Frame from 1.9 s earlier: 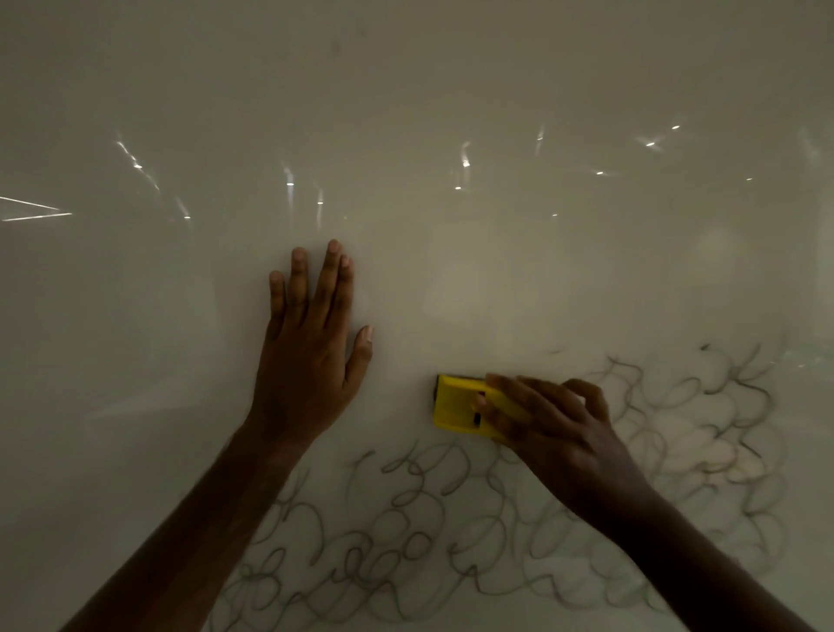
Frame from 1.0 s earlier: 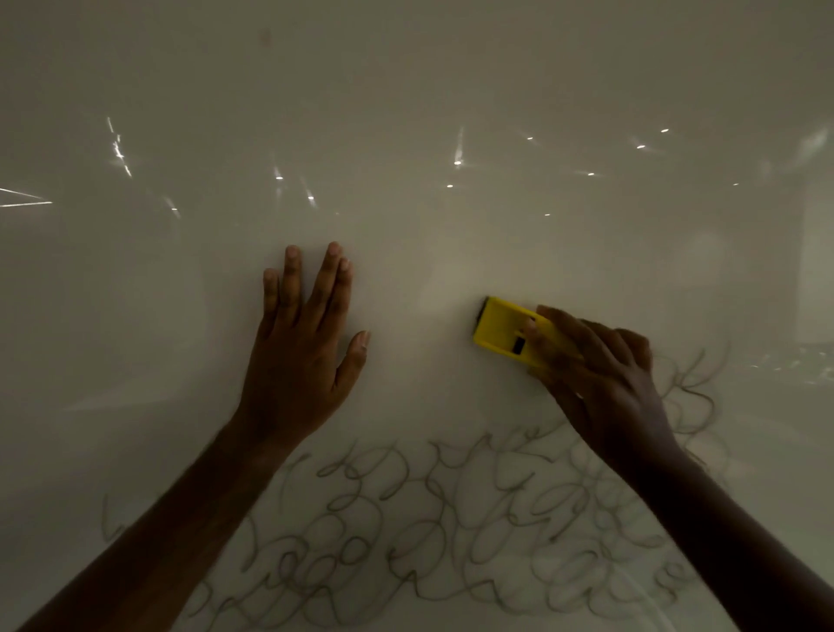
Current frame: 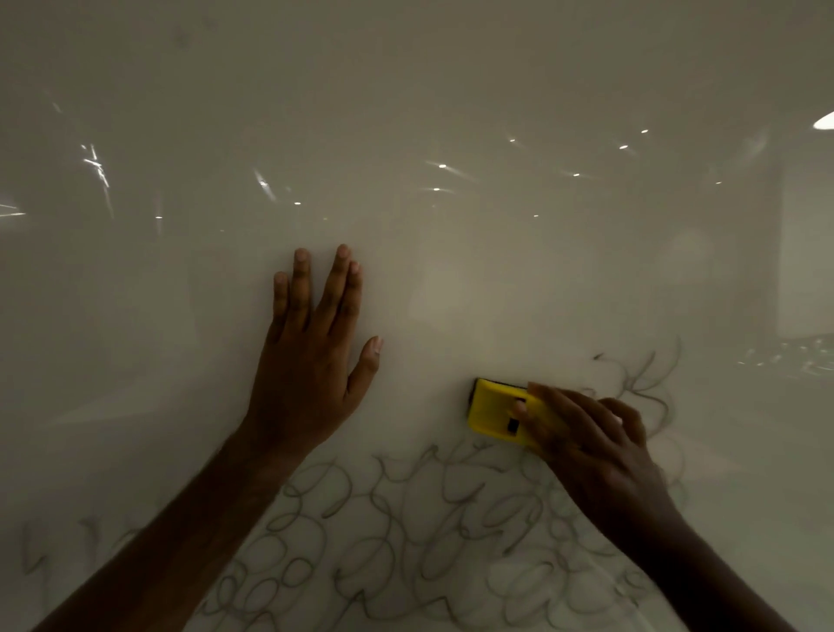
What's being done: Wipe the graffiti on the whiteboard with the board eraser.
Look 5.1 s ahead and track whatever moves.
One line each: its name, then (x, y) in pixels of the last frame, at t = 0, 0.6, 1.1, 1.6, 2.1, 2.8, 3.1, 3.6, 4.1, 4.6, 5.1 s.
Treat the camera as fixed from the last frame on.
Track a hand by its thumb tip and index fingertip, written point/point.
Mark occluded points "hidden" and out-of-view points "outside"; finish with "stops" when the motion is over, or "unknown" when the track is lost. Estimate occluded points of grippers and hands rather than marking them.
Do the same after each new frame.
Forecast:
yellow board eraser: (524, 416) (552, 417) (582, 361) (649, 318) (676, 350) (653, 397) (611, 476) (558, 462) (530, 437) (490, 429) (477, 434)
left hand: (373, 331)/(345, 261) (413, 325)/(387, 255) (439, 325)/(414, 253) (466, 329)/(439, 256) (476, 333)/(452, 258) (486, 338)/(464, 264) (486, 340)/(467, 267) (480, 342)/(464, 271) (405, 340)/(373, 269) (374, 351)/(343, 282) (346, 375)/(312, 306)
right hand: (545, 444)/(524, 405) (570, 444)/(552, 405) (598, 397)/(591, 355) (658, 352)/(663, 306) (679, 383)/(686, 336) (659, 431)/(664, 386) (626, 501)/(619, 459) (572, 491)/(569, 437) (542, 471)/(539, 417) (505, 451)/(505, 400) (483, 458)/(480, 410)

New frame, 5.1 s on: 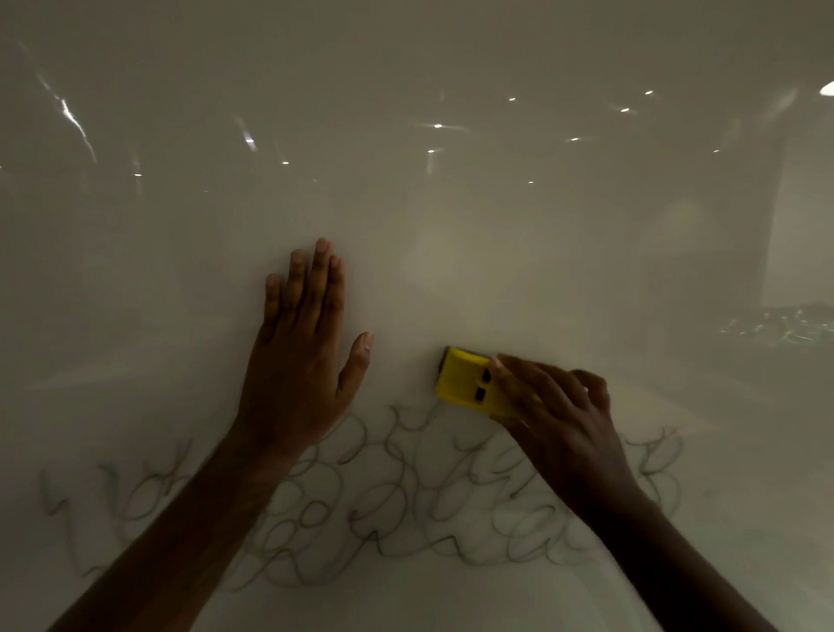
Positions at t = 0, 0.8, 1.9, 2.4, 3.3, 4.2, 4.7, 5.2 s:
yellow board eraser: (490, 386) (363, 415) (250, 426) (218, 407) (181, 493) (61, 532) (102, 536) (133, 501)
left hand: (360, 327)/(325, 256) (265, 339)/(223, 270) (157, 347)/(114, 276) (89, 353)/(39, 281) (20, 377)/outside outside outside (8, 436)/outside
right hand: (494, 409)/(494, 362) (388, 449)/(367, 403) (273, 446)/(244, 404) (234, 432)/(212, 386) (212, 512)/(164, 472) (88, 549)/(41, 519) (127, 548)/(82, 520) (155, 528)/(115, 493)

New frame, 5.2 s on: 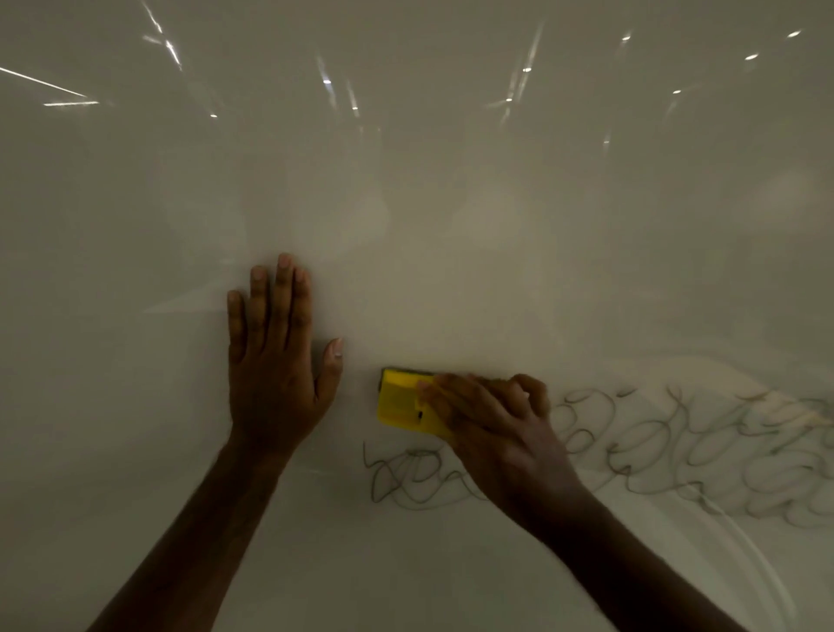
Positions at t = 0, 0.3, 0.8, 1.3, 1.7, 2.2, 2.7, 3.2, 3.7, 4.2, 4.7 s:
yellow board eraser: (435, 404) (485, 434) (436, 447) (436, 459) (443, 429) (545, 357) (603, 383) (647, 433) (674, 444) (716, 428) (775, 376)
left hand: (329, 331)/(287, 269) (331, 337)/(288, 274) (331, 337)/(291, 275) (328, 337)/(290, 275) (330, 337)/(291, 278) (421, 340)/(396, 274) (448, 332)/(421, 265) (523, 315)/(499, 248) (545, 310)/(519, 243) (621, 300)/(594, 227) (646, 299)/(618, 227)
right hand: (448, 431)/(430, 394) (502, 448)/(477, 412) (447, 456)/(416, 423) (449, 472)/(418, 440) (458, 448)/(435, 410) (554, 383)/(554, 339) (614, 408)/(610, 363) (659, 442)/(649, 403) (683, 462)/(673, 426) (731, 449)/(726, 411) (778, 401)/(796, 351)

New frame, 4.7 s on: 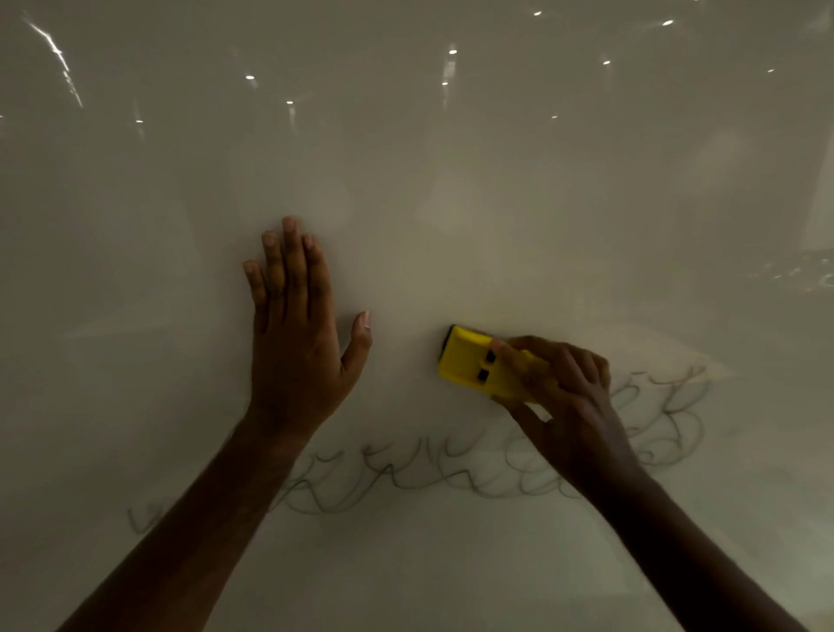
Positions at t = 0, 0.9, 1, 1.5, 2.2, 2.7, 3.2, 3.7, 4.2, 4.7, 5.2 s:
yellow board eraser: (494, 366) (606, 411) (626, 377) (648, 414) (710, 376) (699, 438) (654, 467) (629, 449) (673, 434) (663, 461) (606, 483)
left hand: (356, 304)/(298, 237) (463, 310)/(437, 238) (467, 311)/(441, 238) (484, 312)/(462, 238) (509, 313)/(489, 237) (512, 314)/(495, 239) (516, 316)/(500, 239) (517, 319)/(501, 241) stops
right hand: (503, 389)/(504, 340) (618, 425)/(615, 383) (636, 395)/(638, 353) (664, 427)/(660, 385) (717, 397)/(723, 351) (710, 449)/(706, 412) (665, 487)/(657, 446) (645, 475)/(641, 433) (657, 470)/(698, 419) (644, 490)/(685, 440) (595, 510)/(624, 456)

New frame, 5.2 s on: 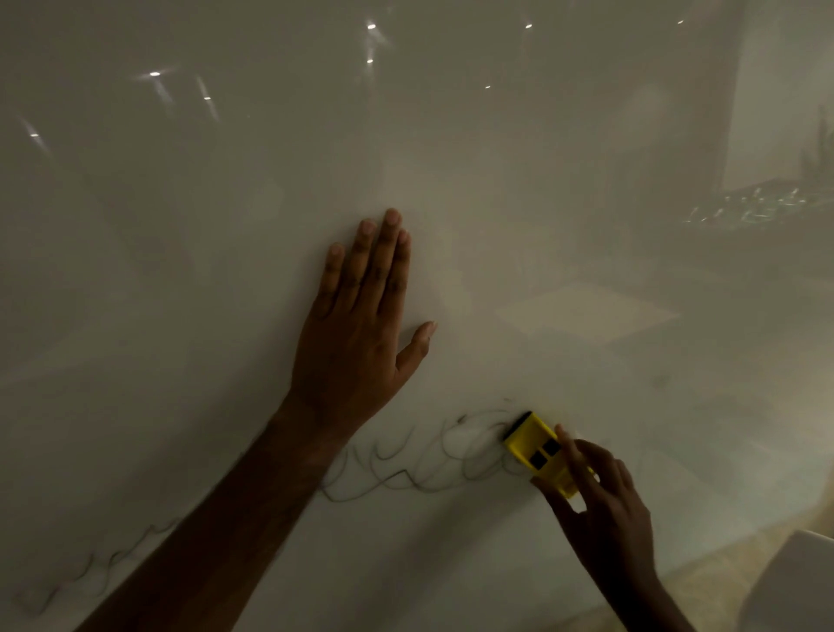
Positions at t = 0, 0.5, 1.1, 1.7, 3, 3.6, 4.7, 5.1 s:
yellow board eraser: (546, 455) (499, 451) (479, 438) (473, 433) (441, 430) (400, 441) (365, 504) (260, 508)
left hand: (424, 309)/(390, 227) (338, 309)/(280, 225) (336, 309)/(282, 226) (334, 311)/(283, 227) (334, 312)/(285, 226) (320, 323)/(276, 240) (80, 352)/outside (9, 363)/outside
right hand: (539, 484)/(560, 425) (496, 483)/(517, 426) (472, 471)/(493, 416) (464, 461)/(479, 405) (445, 452)/(452, 396) (410, 458)/(398, 406) (388, 502)/(341, 480) (292, 520)/(238, 501)

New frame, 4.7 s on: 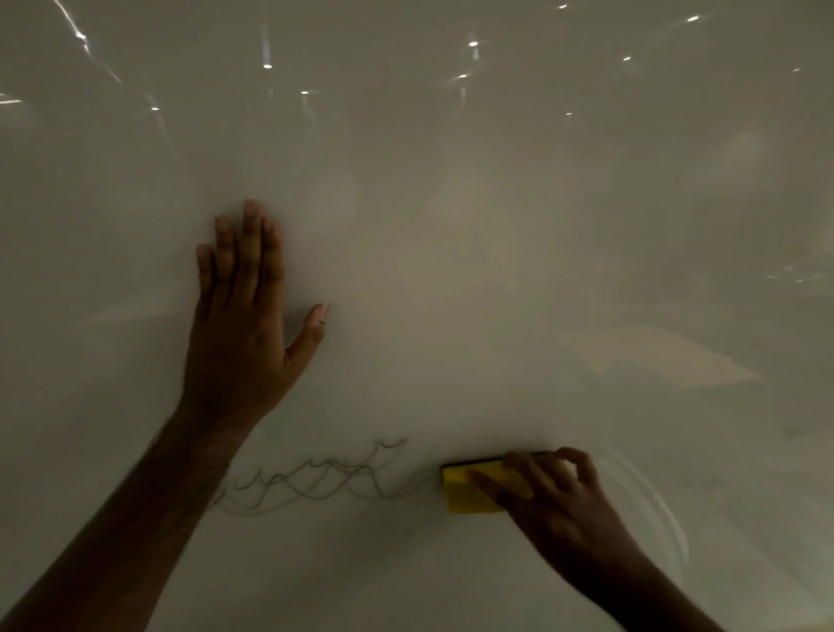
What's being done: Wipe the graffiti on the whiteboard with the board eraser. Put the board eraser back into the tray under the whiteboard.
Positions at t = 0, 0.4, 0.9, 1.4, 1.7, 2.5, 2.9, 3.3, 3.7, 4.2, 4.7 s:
yellow board eraser: (495, 483) (404, 464) (363, 434) (380, 448) (318, 497) (426, 503) (322, 453) (323, 459) (292, 517) (231, 514) (184, 492)
left hand: (312, 300)/(252, 222) (260, 298)/(192, 221) (247, 304)/(179, 232) (231, 315)/(176, 241) (226, 317)/(173, 243) (216, 326)/(160, 252) (219, 326)/(161, 254) (178, 343)/(103, 274) (173, 347)/(101, 279) (171, 351)/(104, 282) (158, 357)/(87, 289)
right hand: (511, 487)/(479, 456) (426, 483)/(393, 453) (383, 443)/(353, 404) (388, 461)/(362, 418) (336, 506)/(297, 478) (448, 517)/(410, 491) (335, 471)/(317, 425) (339, 473)/(317, 432) (310, 530)/(268, 502) (250, 530)/(212, 502) (196, 507)/(156, 474)

